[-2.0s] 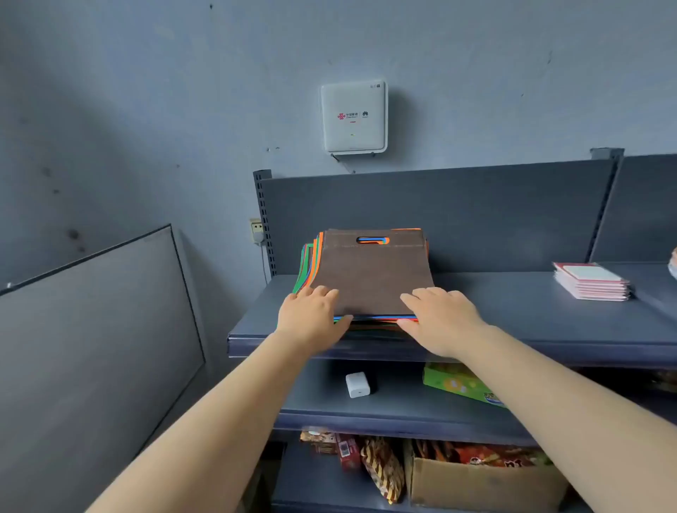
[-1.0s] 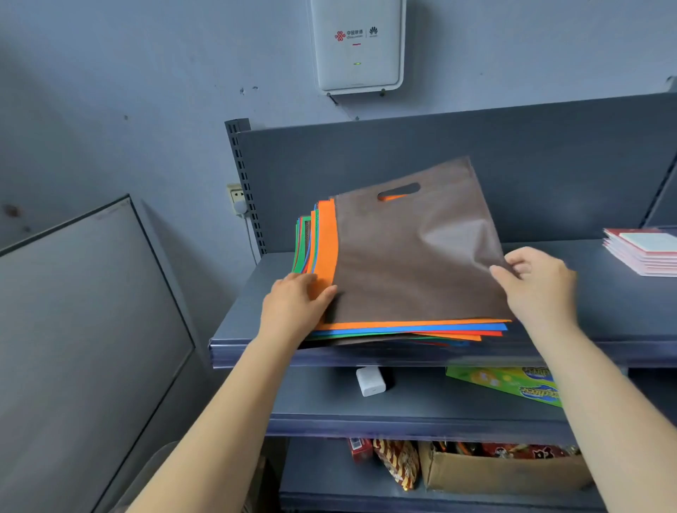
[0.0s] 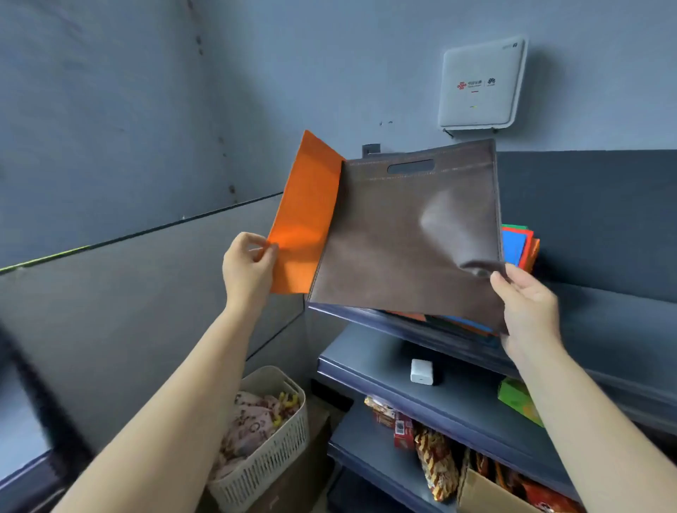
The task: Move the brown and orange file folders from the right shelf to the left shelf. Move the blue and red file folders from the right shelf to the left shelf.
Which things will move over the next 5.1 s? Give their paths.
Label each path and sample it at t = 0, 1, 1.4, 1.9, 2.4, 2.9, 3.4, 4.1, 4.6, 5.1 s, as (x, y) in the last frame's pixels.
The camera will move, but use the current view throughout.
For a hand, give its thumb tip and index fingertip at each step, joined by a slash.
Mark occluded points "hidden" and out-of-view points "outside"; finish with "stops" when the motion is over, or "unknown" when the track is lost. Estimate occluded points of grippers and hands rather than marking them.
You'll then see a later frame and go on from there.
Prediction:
brown bag-style folder: (410, 235) outside outside outside outside (16, 425) stops
orange bag-style folder: (307, 217) outside outside outside outside outside outside stops
blue bag-style folder: (513, 248) (513, 248) (513, 248) (513, 248) (513, 248) (513, 248) (513, 248) (513, 248) (513, 248) (470, 262)
right hand: (490, 274)/(496, 257) outside outside outside outside outside (8, 386)/(33, 355) (396, 284)/(406, 265) (477, 294)/(504, 304) (559, 298)/(555, 294)

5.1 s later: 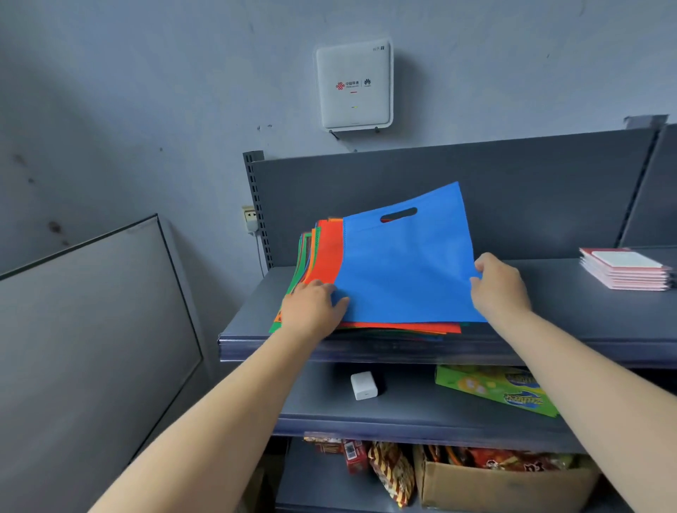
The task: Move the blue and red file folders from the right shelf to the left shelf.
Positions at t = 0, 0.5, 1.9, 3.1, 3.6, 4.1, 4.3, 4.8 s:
blue bag-style folder: (407, 262) (429, 255) hidden hidden hidden hidden hidden hidden
red bag-style folder: (328, 254) (324, 280) hidden hidden hidden hidden hidden hidden
left hand: (345, 294)/(333, 292) (298, 299)/(288, 305) unknown
right hand: (485, 278)/(479, 275) (518, 271)/(499, 269) unknown

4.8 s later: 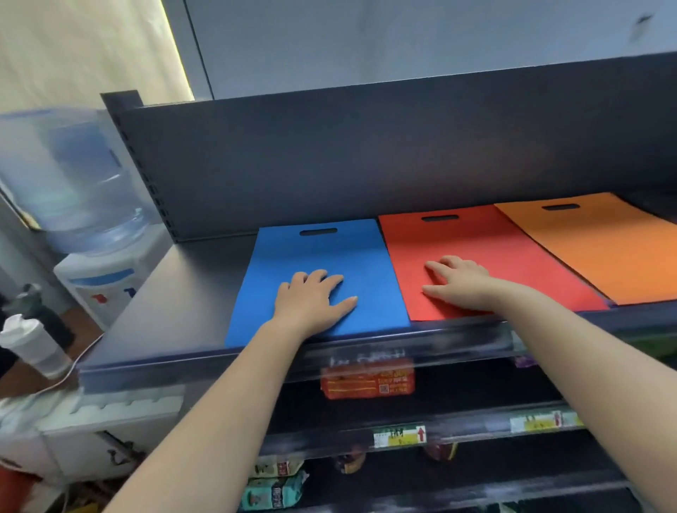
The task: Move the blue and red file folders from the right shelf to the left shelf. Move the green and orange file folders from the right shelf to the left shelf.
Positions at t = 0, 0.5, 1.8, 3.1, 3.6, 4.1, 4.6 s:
blue bag-style folder: (317, 275) (344, 272) stops
left hand: (353, 295)/(339, 271) (355, 293)/(339, 271) outside outside outside outside outside
right hand: (420, 285)/(425, 259) (422, 290)/(425, 261) outside unknown

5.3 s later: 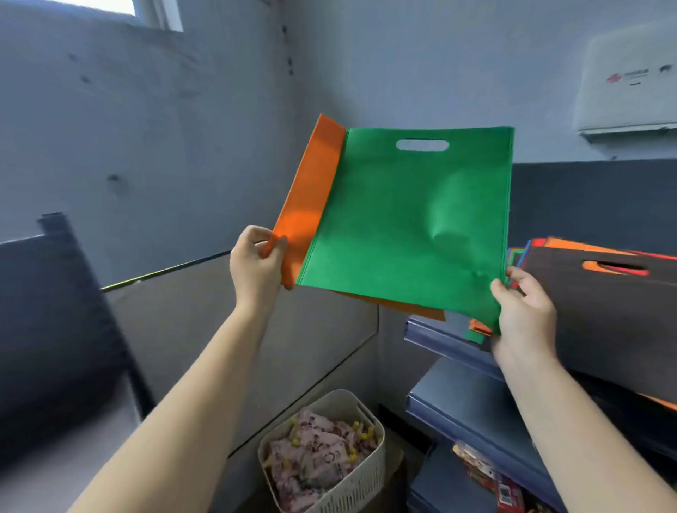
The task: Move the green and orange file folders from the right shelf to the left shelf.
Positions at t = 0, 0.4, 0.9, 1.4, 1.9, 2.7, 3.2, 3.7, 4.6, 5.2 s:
green bag-style folder: (418, 220) (140, 279) outside outside hidden hidden hidden hidden hidden hidden
orange bag-style folder: (310, 201) outside outside outside outside stops
left hand: (279, 238)/(274, 244) outside outside unknown
right hand: (489, 283)/(495, 265) (230, 334)/(227, 316) outside outside outside unknown

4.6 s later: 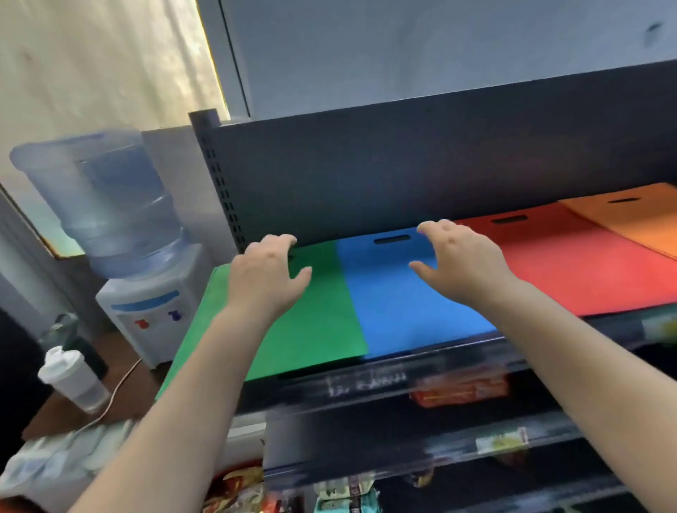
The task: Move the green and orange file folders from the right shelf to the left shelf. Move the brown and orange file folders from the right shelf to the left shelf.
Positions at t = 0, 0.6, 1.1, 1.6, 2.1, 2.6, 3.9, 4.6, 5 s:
orange bag-style folder: hidden hidden hidden hidden hidden hidden outside outside (655, 235)
left hand: (307, 262)/(290, 234) outside outside outside outside outside outside outside outside
right hand: (407, 254)/(418, 224) outside outside outside outside unknown

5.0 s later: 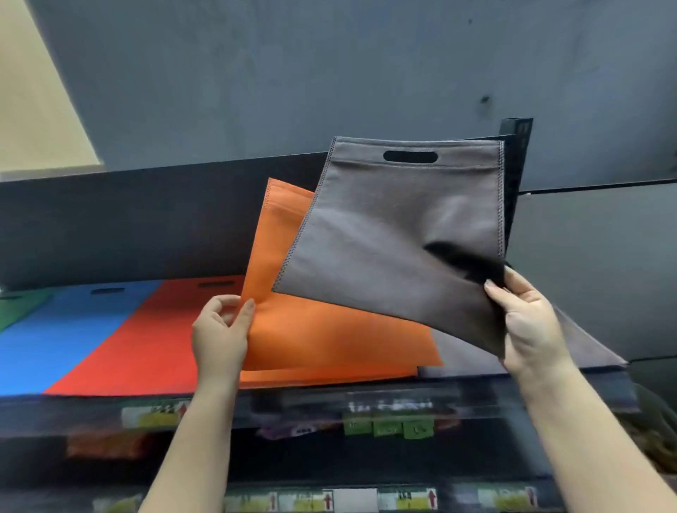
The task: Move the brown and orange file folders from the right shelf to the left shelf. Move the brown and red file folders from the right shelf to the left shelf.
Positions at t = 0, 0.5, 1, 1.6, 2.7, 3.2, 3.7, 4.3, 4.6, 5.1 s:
brown bag-style folder: (400, 235) (373, 240) (417, 272) (456, 313) (456, 313) (456, 313) (456, 313) (456, 313) (456, 313) hidden
orange bag-style folder: (307, 317) (331, 342) (291, 321) stops
brown bag-style folder: hidden hidden hidden hidden hidden hidden hidden outside outside (504, 255)
red bag-style folder: hidden hidden hidden hidden hidden hidden hidden outside outside (391, 278)
left hand: (251, 298)/(245, 302) (252, 317)/(244, 317) (344, 290)/(343, 279) (442, 303)/(420, 282) outside outside outside outside outside (348, 301)/(345, 310)
right hand: (479, 280)/(474, 259) (431, 278)/(423, 257) (501, 280)/(499, 266) (600, 309)/(610, 286) unknown

